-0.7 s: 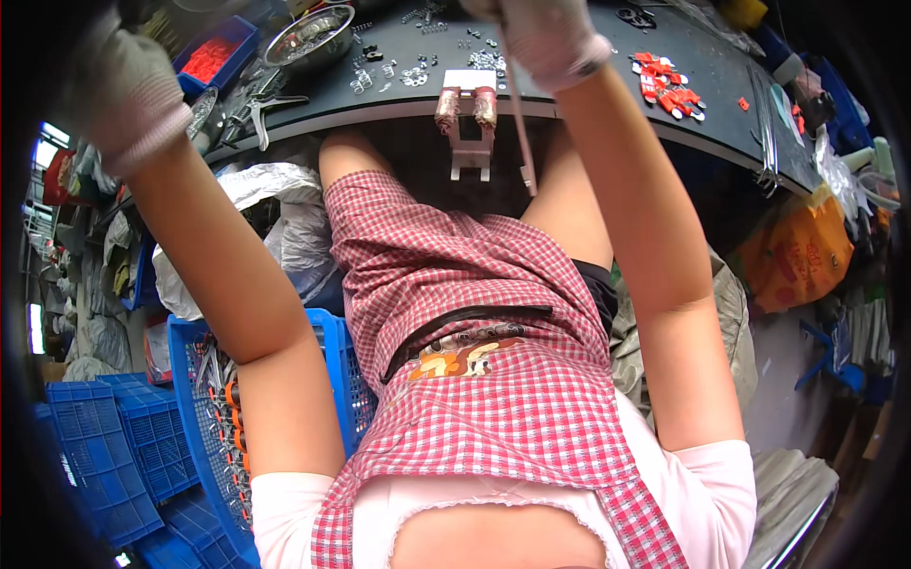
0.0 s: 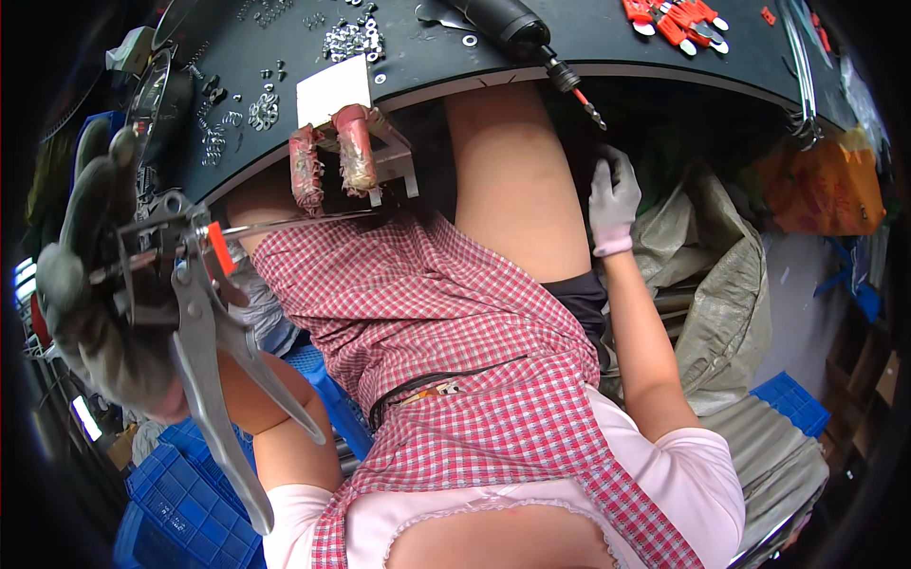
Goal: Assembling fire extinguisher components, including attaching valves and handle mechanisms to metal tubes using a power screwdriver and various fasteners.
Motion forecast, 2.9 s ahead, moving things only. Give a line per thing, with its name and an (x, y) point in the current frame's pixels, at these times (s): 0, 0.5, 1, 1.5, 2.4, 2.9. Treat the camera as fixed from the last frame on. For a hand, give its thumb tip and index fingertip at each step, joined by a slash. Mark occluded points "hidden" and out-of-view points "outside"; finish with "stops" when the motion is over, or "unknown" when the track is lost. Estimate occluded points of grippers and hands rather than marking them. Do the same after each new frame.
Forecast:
metal handle mechanism: (199, 306) (310, 240) (365, 253) (367, 231) (386, 228) (396, 277)
orange plastic piece: hidden hidden hidden (688, 244) outside (436, 146)
metal coil spring: hidden hidden hidden hidden (257, 151) (278, 163)
black plastic ring disc: outside outside outside outside outside (447, 136)
left hand: (57, 301)/(67, 219) (215, 136)/(269, 121) (311, 140)/(330, 147) (242, 25)/(246, 18) (254, 163)/(245, 131) (298, 168)/(268, 134)
right hand: (592, 171)/(591, 157) (576, 183)/(578, 176) (609, 212)/(604, 207) (690, 187)/(676, 187) outside (439, 164)/(445, 135)

